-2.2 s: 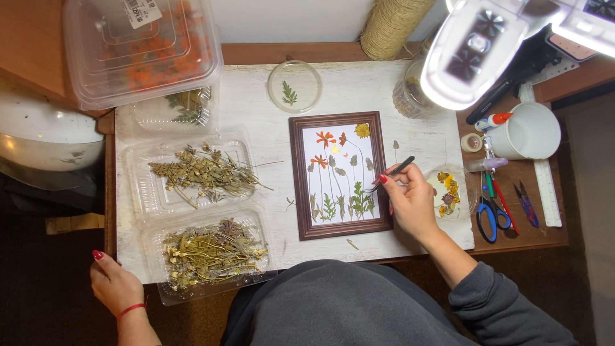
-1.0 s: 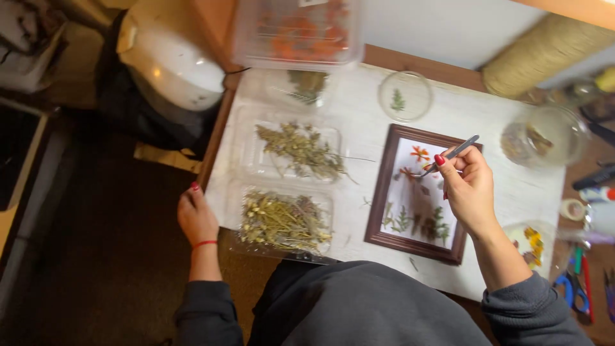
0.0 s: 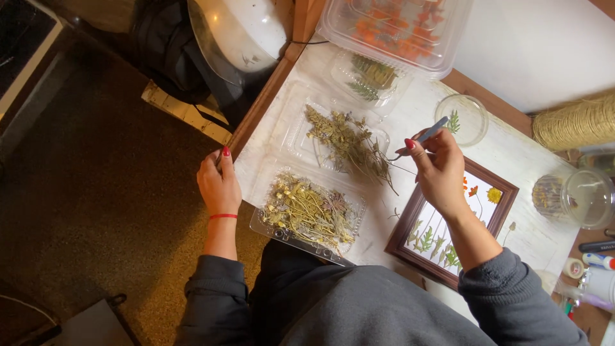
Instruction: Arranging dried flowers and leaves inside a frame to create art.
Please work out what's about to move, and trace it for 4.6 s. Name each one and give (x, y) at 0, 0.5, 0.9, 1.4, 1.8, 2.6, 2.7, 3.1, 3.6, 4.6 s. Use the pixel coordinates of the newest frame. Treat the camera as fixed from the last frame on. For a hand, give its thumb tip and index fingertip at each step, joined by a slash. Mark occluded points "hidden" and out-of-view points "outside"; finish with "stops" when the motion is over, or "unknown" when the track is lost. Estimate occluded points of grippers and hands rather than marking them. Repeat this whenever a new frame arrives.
dark metal tweezers: (422, 137) (391, 149) (386, 153) (421, 146) (454, 207) (479, 227) (480, 227) (490, 228) (497, 234) (501, 236)
thin dried stem with small bud: hidden hidden hidden (396, 165) (420, 190) (459, 207) (460, 207) (467, 207) (474, 206) (477, 205)
left hand: (226, 152)/(221, 151) (227, 151)/(222, 151) (226, 152)/(220, 152) (266, 166)/(261, 157) (398, 233)/(403, 232) (434, 239)/(433, 242) (434, 238)/(433, 240) (445, 237)/(443, 239) (451, 234)/(448, 234) (454, 216)/(453, 219)
right hand: (411, 142)/(415, 138) (380, 158)/(393, 157) (379, 160)/(388, 158) (418, 146)/(416, 149) (448, 205)/(441, 208) (477, 220)/(460, 218) (477, 220)/(461, 218) (485, 221)/(475, 224) (492, 226)/(489, 233) (498, 230)/(497, 238)

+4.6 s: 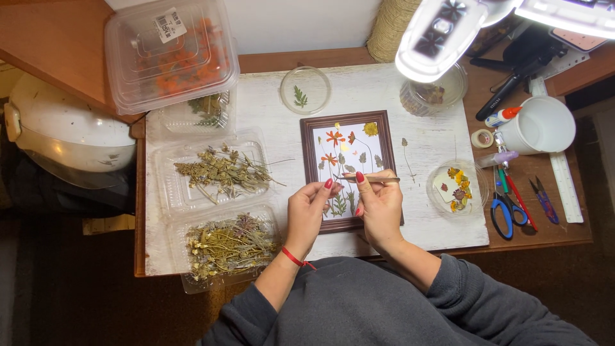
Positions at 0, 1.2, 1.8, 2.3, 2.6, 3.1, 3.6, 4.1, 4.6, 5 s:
dark metal tweezers: (369, 179) (402, 187) (402, 185) (398, 184) stops
thin dried stem with small bud: (338, 165) (329, 174) stops
right hand: (362, 176)/(368, 181) (394, 185)/(398, 189) (395, 182)/(397, 187) (392, 183)/(394, 184) stops

